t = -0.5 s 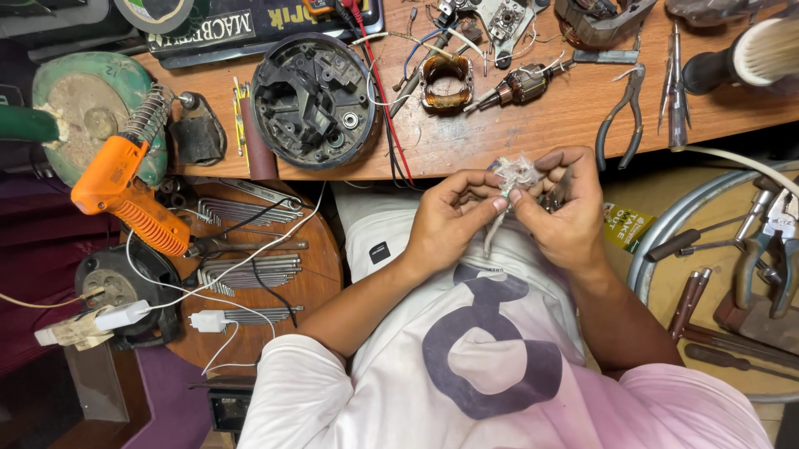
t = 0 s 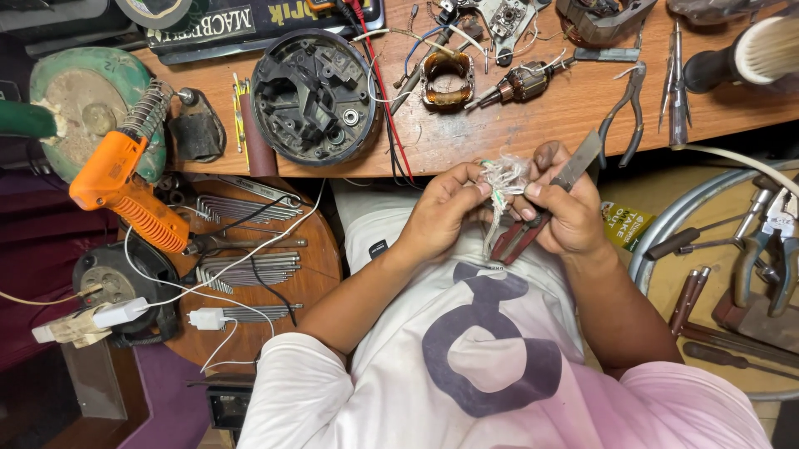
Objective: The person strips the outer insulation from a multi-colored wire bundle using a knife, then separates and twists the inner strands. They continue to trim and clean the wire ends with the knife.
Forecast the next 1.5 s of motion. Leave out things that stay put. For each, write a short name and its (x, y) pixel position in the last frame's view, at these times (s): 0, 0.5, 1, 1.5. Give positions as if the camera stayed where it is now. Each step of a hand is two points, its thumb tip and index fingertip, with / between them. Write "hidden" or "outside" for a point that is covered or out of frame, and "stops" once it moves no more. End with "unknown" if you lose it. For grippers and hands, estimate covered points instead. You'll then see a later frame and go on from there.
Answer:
multi-colored wire bundle with white sheath: (502, 196) (502, 194) (502, 177) (499, 190)
right hand: (528, 192)/(541, 164) (519, 191)/(541, 174) (507, 196)/(531, 172) (519, 193)/(539, 173)

